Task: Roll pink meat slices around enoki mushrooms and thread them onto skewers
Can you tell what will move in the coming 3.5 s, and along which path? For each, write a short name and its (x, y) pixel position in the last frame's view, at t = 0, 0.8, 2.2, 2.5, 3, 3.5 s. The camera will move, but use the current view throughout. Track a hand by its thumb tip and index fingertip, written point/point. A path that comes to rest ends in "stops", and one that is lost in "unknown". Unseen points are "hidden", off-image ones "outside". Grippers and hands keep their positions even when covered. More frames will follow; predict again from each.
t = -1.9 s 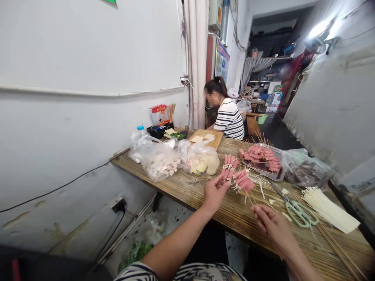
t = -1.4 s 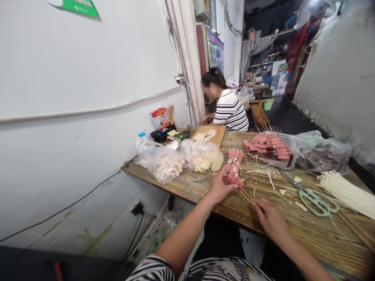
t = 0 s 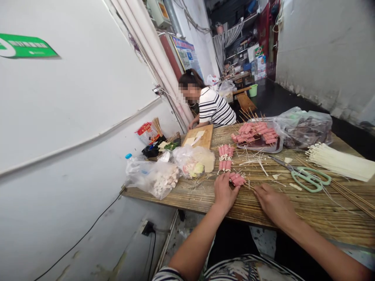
skewered pink meat and enoki rolls: (237, 180) (237, 180) (230, 175) stops
left hand: (239, 186)/(233, 173) (237, 183)/(236, 174) (233, 182)/(234, 178) stops
right hand: (256, 193)/(255, 193) (258, 193)/(254, 195) (233, 184)/(233, 183) (232, 183)/(231, 183) (236, 181)/(235, 183) (236, 181)/(230, 177)

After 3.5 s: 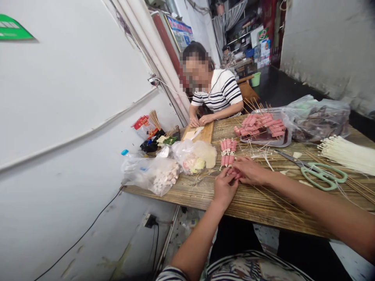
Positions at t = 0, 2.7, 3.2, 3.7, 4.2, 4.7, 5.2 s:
skewered pink meat and enoki rolls: (233, 173) (239, 175) (241, 175) stops
left hand: (237, 178)/(239, 174) (241, 179)/(244, 177) (241, 179)/(244, 176) (242, 182)/(248, 175) stops

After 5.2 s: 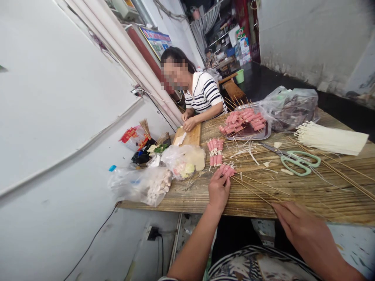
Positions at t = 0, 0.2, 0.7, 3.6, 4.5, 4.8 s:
skewered pink meat and enoki rolls: (228, 171) (228, 171) (228, 170) (224, 170) (231, 166) (241, 143)
left hand: (228, 177)/(233, 171) (228, 177)/(233, 171) (228, 177)/(233, 169) (226, 175)/(227, 167) (212, 205)/(214, 195) (215, 202)/(218, 193)
right hand: (279, 214)/(272, 205) (280, 214)/(272, 204) (278, 213)/(269, 203) (256, 189)/(257, 184) (266, 172)/(273, 178) (274, 182)/(271, 194)

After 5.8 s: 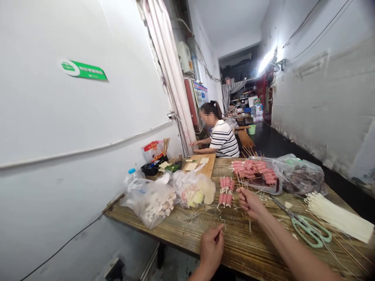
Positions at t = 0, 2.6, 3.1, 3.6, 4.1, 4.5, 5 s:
skewered pink meat and enoki rolls: (240, 169) (301, 148) (257, 148) (224, 175) (226, 175) (227, 176) (225, 186)
right hand: (239, 186)/(238, 192) (286, 177)/(290, 171) (263, 172)/(262, 174) (235, 190)/(238, 196) (236, 189)/(237, 193) (236, 190)/(239, 196) (250, 201)/(251, 203)

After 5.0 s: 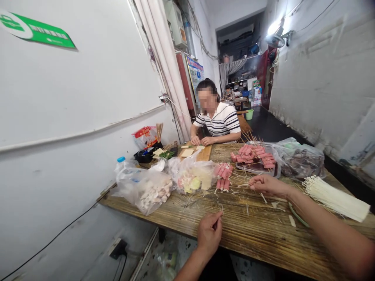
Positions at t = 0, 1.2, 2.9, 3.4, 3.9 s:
bunch of white enoki mushrooms: (335, 198) (335, 198) (324, 193) (281, 200) (229, 209)
left hand: (219, 218)/(225, 213) (220, 218)/(225, 213) (219, 219)/(224, 214) (220, 219)/(224, 214) (203, 218)/(206, 213)

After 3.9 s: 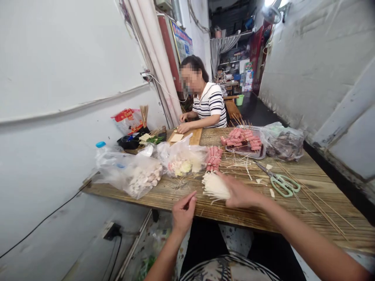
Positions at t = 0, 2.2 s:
bunch of white enoki mushrooms: (218, 187) (205, 188)
left hand: (193, 198)/(196, 193) (171, 207)/(170, 203)
right hand: (228, 203)/(216, 171) (187, 125)/(184, 134)

